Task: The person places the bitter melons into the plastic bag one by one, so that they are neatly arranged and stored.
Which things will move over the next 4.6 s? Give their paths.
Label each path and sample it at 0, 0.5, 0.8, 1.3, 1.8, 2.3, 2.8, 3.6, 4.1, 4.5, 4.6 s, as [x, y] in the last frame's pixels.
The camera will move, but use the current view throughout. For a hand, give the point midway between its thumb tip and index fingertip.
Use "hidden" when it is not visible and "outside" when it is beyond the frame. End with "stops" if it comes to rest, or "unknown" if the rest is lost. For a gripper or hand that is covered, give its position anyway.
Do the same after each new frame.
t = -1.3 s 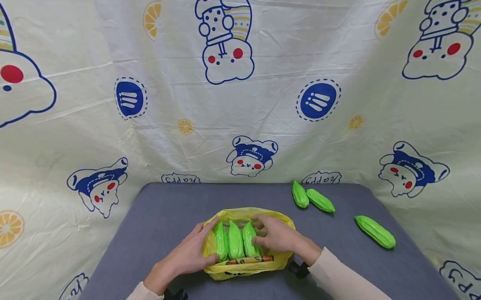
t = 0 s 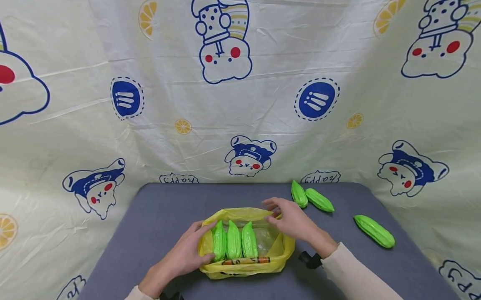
green bitter melon: [298, 194] [298, 194] [298, 194] [298, 194] [298, 194] [296, 194] [296, 194] [295, 200] [294, 204] stops
right hand: [271, 211] [282, 200] [288, 196] [295, 192] [300, 192] [301, 193] [302, 196] [302, 198] [302, 201] stops

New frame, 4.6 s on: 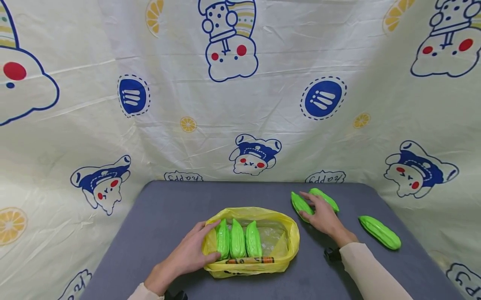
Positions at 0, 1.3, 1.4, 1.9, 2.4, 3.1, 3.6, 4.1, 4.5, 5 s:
green bitter melon: [301, 206] [301, 207] [301, 207] [302, 208] [301, 207] [300, 206] [298, 205] [296, 205] [294, 206] [286, 210]
right hand: [306, 202] [307, 203] [307, 203] [308, 204] [307, 202] [306, 200] [305, 199] [302, 199] [299, 199] [292, 204]

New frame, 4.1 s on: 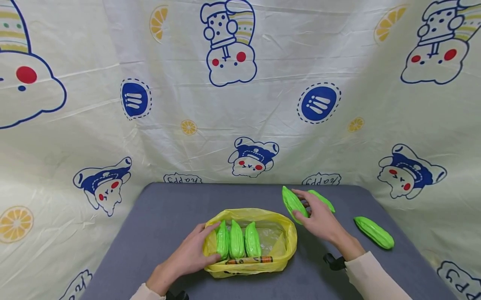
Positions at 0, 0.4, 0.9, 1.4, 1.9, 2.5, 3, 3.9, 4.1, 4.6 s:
green bitter melon: [294, 205] [292, 206] [284, 209] [278, 216] [273, 222] [268, 235] [268, 240] stops
left hand: [230, 238] [230, 237] [229, 235] [223, 232] stops
right hand: [299, 199] [297, 200] [289, 204] [283, 209] [278, 213] [272, 223] [269, 227] [274, 225] [276, 223] [285, 214]

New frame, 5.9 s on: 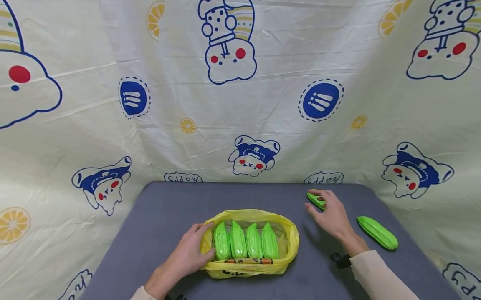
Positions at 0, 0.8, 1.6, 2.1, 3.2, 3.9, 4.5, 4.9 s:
right hand: [314, 197] [324, 196] [329, 198] [331, 200] [333, 199] [334, 200] [333, 200] [330, 199]

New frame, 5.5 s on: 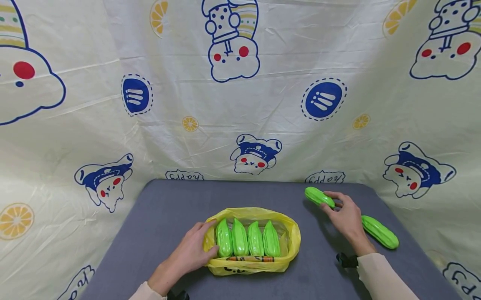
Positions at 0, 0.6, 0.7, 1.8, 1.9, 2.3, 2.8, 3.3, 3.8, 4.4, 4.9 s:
green bitter melon: [319, 197] [318, 197] [317, 197] [308, 194] [307, 194] [303, 193] [297, 193] [288, 196] [279, 198] [267, 203] [259, 208]
right hand: [329, 198] [328, 197] [327, 197] [318, 192] [318, 192] [315, 191] [310, 191] [302, 191] [294, 192] [281, 197] [272, 197]

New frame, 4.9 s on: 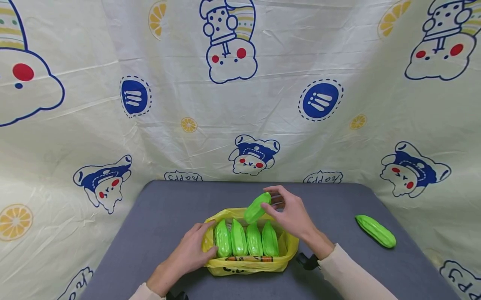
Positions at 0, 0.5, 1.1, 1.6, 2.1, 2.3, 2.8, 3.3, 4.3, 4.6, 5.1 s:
green bitter melon: [257, 208] [250, 214] [241, 221] [235, 229] [232, 233] stops
right hand: [270, 197] [261, 200] [249, 204] [241, 210] [238, 214] [239, 215] [243, 217] [249, 219] [273, 215] [280, 213] [296, 211]

